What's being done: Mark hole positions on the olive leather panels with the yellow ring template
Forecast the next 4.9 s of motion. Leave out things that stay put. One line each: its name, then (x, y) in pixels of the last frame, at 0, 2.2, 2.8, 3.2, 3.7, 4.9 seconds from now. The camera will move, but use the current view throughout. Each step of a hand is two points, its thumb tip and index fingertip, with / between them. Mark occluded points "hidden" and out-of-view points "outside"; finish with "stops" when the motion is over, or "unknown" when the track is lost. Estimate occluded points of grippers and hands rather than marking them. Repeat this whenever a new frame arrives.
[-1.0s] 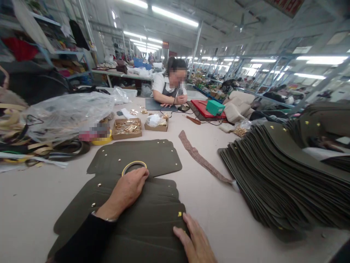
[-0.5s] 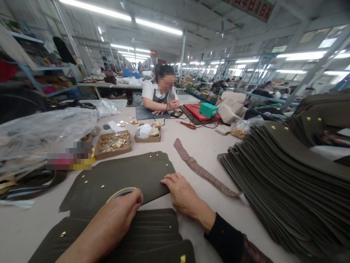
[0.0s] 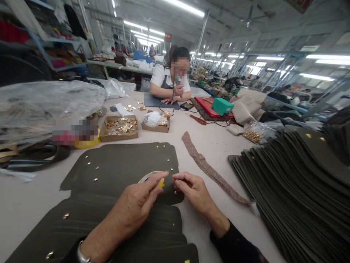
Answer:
yellow tape ring: (151, 182) (147, 185) (143, 184) (143, 184) (144, 182) (149, 184)
left hand: (158, 189)/(166, 178) (159, 198)/(162, 205) (149, 198)/(157, 200) (151, 197)/(158, 199) (154, 192)/(160, 194) (160, 193)/(164, 192)
right hand: (177, 183)/(171, 181) (167, 187)/(169, 191) (177, 193)/(178, 197) (176, 192)/(174, 186) (178, 194)/(174, 198) (171, 188)/(166, 194)

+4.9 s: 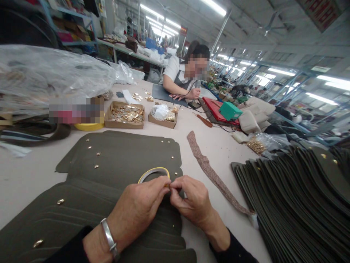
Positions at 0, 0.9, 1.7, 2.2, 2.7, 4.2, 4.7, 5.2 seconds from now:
yellow tape ring: (154, 179) (146, 178) (145, 177) (141, 174) (142, 177) (151, 176) (148, 174) (145, 172)
left hand: (165, 190)/(168, 190) (153, 192)/(160, 196) (150, 190)/(158, 193) (154, 183)/(156, 189) (149, 190)/(154, 195) (162, 188)/(171, 172) unknown
right hand: (177, 187)/(171, 192) (178, 174)/(178, 179) (177, 174)/(174, 176) (181, 173)/(178, 172) (176, 177)/(176, 167) (172, 185)/(167, 189) unknown

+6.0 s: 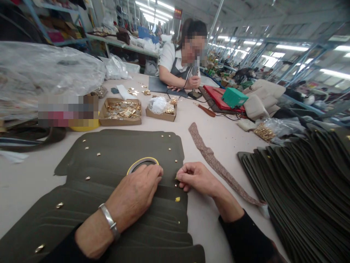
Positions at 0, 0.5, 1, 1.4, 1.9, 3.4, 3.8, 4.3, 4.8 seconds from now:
yellow tape ring: (143, 169) (147, 174) (148, 176) (148, 175) (154, 168) (147, 170) (143, 169) (140, 169) (140, 169)
left hand: (159, 179)/(161, 182) (158, 189)/(160, 194) (158, 191)/(161, 197) (158, 192)/(160, 198) (161, 181)/(168, 181) (159, 180)/(162, 183) (153, 180)/(159, 185) (152, 180)/(157, 184) (155, 177)/(157, 183)
right hand: (177, 177)/(178, 179) (182, 186)/(178, 191) (181, 182)/(179, 177) (182, 186)/(176, 192) (178, 184)/(176, 191) (178, 161)/(179, 164) (177, 160)/(176, 163) (179, 158)/(179, 153) (177, 161)/(175, 168)

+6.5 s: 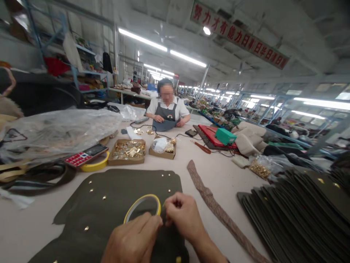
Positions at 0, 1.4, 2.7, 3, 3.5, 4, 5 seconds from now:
left hand: (152, 226)/(159, 229) (153, 223)/(155, 230) (156, 220)/(162, 217) (157, 219)/(163, 201) (155, 220)/(161, 209) unknown
right hand: (168, 208)/(166, 211) (177, 220)/(174, 225) (175, 219)/(173, 227) (166, 216)/(159, 211) (165, 218)/(160, 223) (161, 216)/(160, 219) (173, 197)/(170, 200)

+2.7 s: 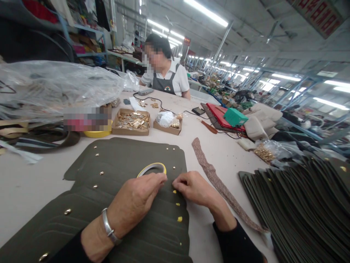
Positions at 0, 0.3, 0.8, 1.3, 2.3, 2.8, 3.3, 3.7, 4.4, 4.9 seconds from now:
yellow tape ring: (152, 173) (150, 176) (150, 174) (147, 175) (142, 175) (142, 175) (146, 169) (145, 175) (142, 174) (139, 173)
olive leather panel: hidden hidden hidden hidden (133, 180) (133, 180) (134, 181) (129, 195) stops
left hand: (161, 185)/(166, 183) (162, 184)/(168, 169) (160, 185)/(166, 176) unknown
right hand: (178, 186)/(176, 192) (171, 182)/(164, 178) (170, 184)/(165, 187) (166, 182)/(164, 185) (176, 167)/(174, 170) (176, 169)/(172, 170) (174, 184)/(173, 188) (166, 179)/(161, 177) (166, 177)/(163, 180) (174, 164)/(173, 167)

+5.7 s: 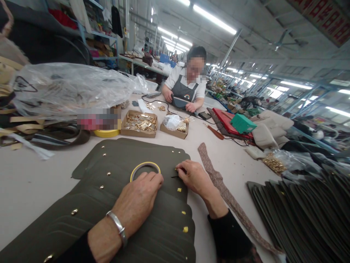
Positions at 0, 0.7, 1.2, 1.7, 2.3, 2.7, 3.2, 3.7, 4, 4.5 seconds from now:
yellow tape ring: (145, 174) (147, 168) (152, 170) (152, 169) (150, 172) (150, 174) (147, 174) stops
olive leather panel: (139, 178) (137, 175) (138, 187) (138, 187) (138, 187) (138, 187) (138, 187) (138, 187) (138, 187) (137, 192)
left hand: (157, 183)/(160, 188) (162, 176)/(162, 182) (163, 179)/(169, 172) (162, 178)/(168, 170) (163, 179)/(164, 184) (158, 185)/(163, 190) (157, 185)/(161, 189) (158, 185)/(161, 190) (160, 181)/(162, 187) (161, 182)/(162, 187)
right hand: (181, 170)/(176, 171) (182, 175)/(177, 177) (174, 175)/(167, 172) (171, 177)/(167, 179) (179, 164)/(180, 166) (181, 170)/(181, 172) (183, 167)/(182, 164) (182, 170)/(179, 176) (179, 168)/(177, 164) (179, 173)/(175, 169)

